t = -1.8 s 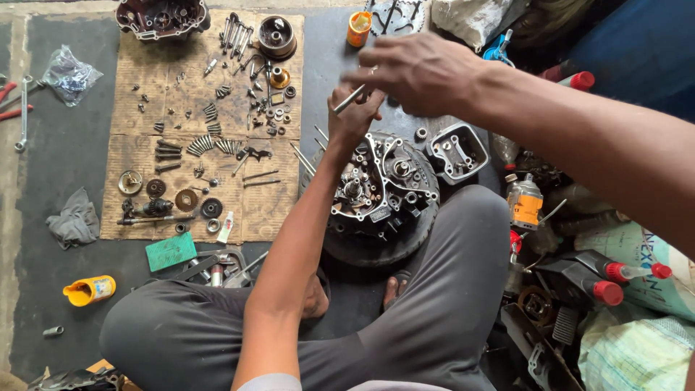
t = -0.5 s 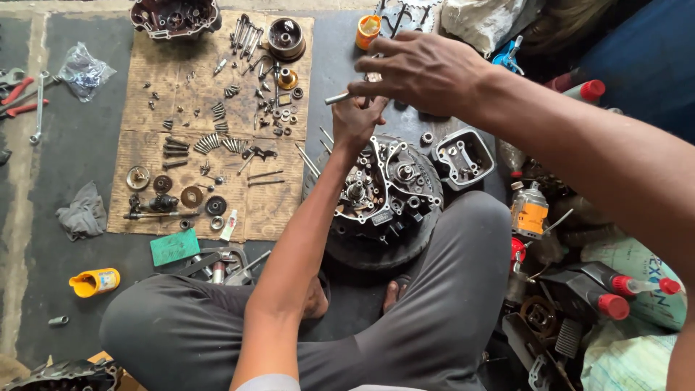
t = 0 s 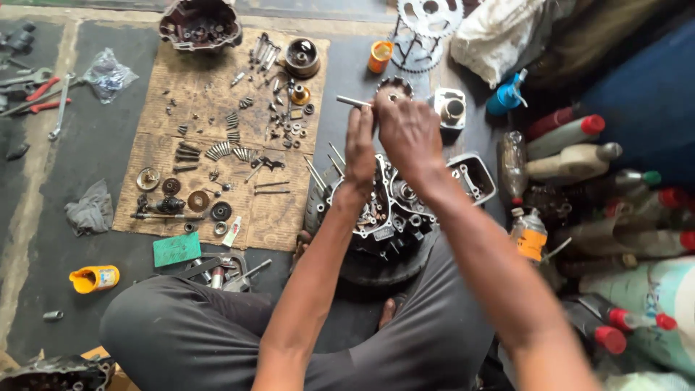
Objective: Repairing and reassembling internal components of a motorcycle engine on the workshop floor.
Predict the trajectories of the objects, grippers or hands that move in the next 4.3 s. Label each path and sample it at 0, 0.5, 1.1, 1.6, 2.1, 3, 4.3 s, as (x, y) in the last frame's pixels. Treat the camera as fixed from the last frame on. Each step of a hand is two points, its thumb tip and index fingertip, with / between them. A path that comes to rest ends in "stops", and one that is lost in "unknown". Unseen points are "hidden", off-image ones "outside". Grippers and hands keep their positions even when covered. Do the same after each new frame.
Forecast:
steel T-handle socket wrench: (359, 104) (343, 107) (365, 145) (369, 124) (373, 122) (410, 186) (418, 208)
left hand: (365, 109)/(379, 102) (349, 95)/(348, 108) (354, 79)/(332, 71) (393, 76)/(364, 79) (436, 76)/(408, 87) (410, 192)/(420, 196) (433, 214)/(428, 217)
right hand: (375, 105)/(375, 107) (362, 121)/(349, 115) (355, 150)/(352, 146) (355, 134)/(351, 124) (357, 135)/(364, 123) (413, 180)/(412, 170) (419, 183)/(434, 191)

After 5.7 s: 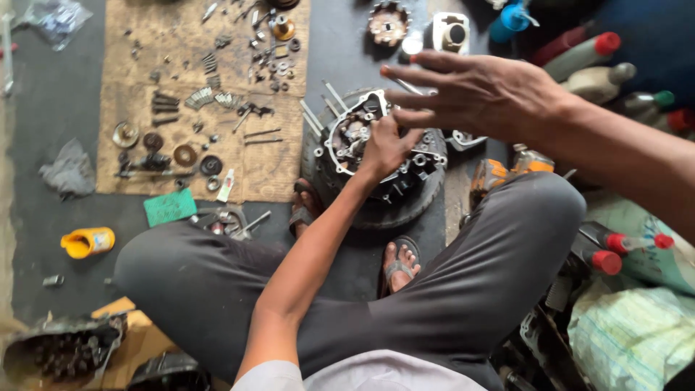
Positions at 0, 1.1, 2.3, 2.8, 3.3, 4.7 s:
steel T-handle socket wrench: (406, 91) (376, 105) (300, 127) (318, 91) stops
left hand: (423, 122)/(421, 127) (177, 154)/(180, 141) (271, 124)/(274, 124) (205, 91)/(203, 91) (78, 17)/outside (300, 232)/(310, 225)
right hand: (451, 105)/(386, 100) (413, 91)/(389, 76) (297, 94)/(296, 89) unknown

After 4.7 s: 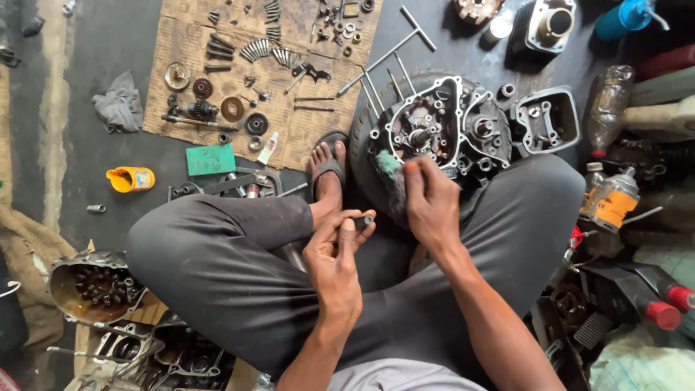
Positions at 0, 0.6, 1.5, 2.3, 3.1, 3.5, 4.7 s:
purple-grey and teal rag: (394, 187) (393, 203) (353, 239) (286, 127) (296, 138) (302, 145) (302, 145)
small dark metal bushing: (363, 222) (369, 222) hidden (252, 35) (572, 120) hidden hidden
left hand: (351, 220)/(361, 214) (357, 221)/(366, 217) (313, 221)/(313, 206) (249, 33)/(237, 29) (575, 136)/(567, 96) (496, 74)/(477, 90) (448, 116)/(450, 145)
right hand: (406, 165)/(404, 167) (405, 183)/(388, 192) (345, 234)/(336, 216) (277, 128)/(291, 109) (577, 136)/(577, 121) (544, 135)/(541, 132) (508, 118)/(499, 107)

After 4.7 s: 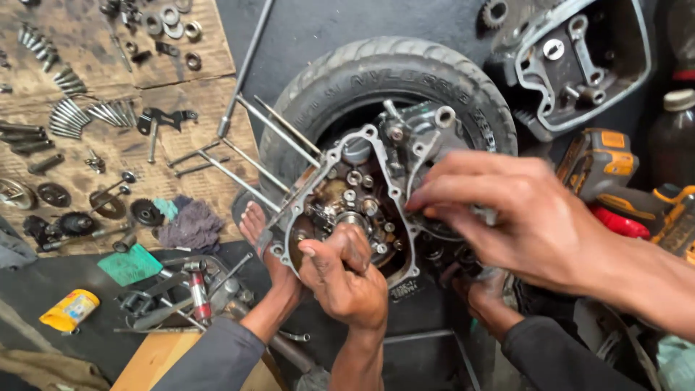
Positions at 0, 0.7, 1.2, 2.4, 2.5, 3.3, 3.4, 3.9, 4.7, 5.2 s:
left hand: (323, 247)/(357, 255) (215, 276)/(209, 279) (303, 259)/(295, 237) (308, 284)/(307, 278) (326, 292)/(326, 288) (369, 288)/(355, 259) (368, 289)/(357, 262) (361, 287)/(361, 264) (370, 288)/(372, 265) (374, 289)/(370, 265)
right hand: (438, 213)/(417, 196) (434, 303)/(432, 281) (472, 278)/(461, 254) (394, 264)/(394, 239) (393, 262)/(392, 239) (389, 251)/(373, 240) (393, 251)/(377, 237) (388, 271)/(377, 263) (406, 267)/(382, 257) (393, 280)/(378, 265)

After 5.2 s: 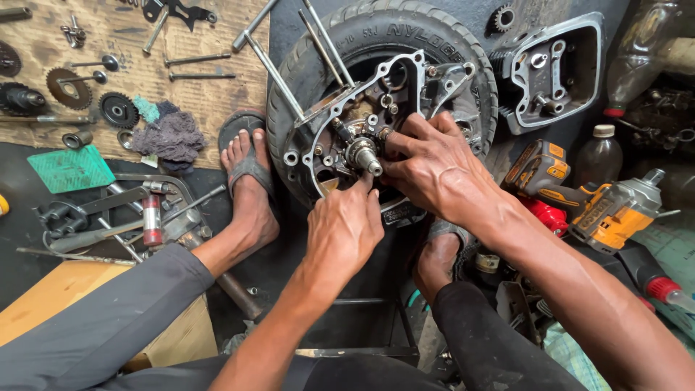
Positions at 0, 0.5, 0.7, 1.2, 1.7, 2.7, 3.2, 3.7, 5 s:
steel T-handle socket wrench: (255, 23) (255, 23) (255, 23) (255, 23) outside outside (132, 374) (259, 348) (471, 227)
left hand: (376, 192)/(372, 175) (372, 192)/(369, 184) (375, 194)/(371, 186) (384, 199)/(376, 196) (407, 199)/(403, 212) (396, 183)/(398, 185) (412, 140)/(413, 140) (415, 155)/(411, 148) (432, 205)/(431, 177)
right hand: (391, 189)/(380, 174) (421, 102)/(412, 85) outside outside outside outside outside outside (487, 264)/(491, 267)

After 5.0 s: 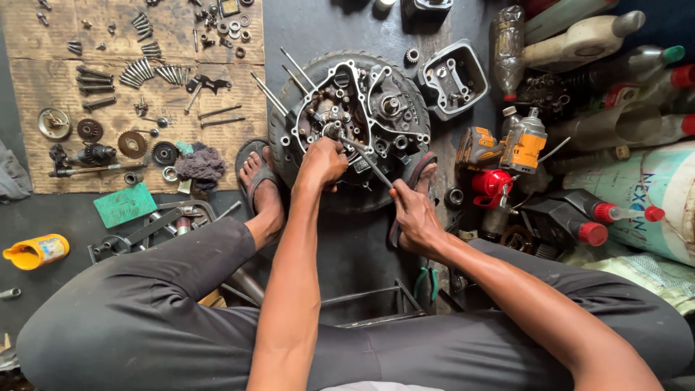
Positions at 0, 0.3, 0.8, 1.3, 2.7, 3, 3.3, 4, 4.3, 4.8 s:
steel T-handle socket wrench: (377, 172) (380, 172) (380, 173) (380, 169) (387, 161) (384, 167) (386, 169) (378, 174) (378, 169) (368, 174)
left hand: (339, 155)/(340, 146) (341, 153)/(342, 146) (342, 150)/(338, 155) (337, 163)/(339, 154) (340, 165)/(345, 148) stops
right hand: (392, 189)/(399, 194) (394, 190)/(399, 192) (395, 188)/(399, 191) (394, 186)/(397, 187) (399, 176)/(406, 186) (394, 185)/(402, 198) (393, 190)/(395, 204) (389, 188)/(396, 196) (389, 186)/(395, 193) (381, 189)/(390, 197)

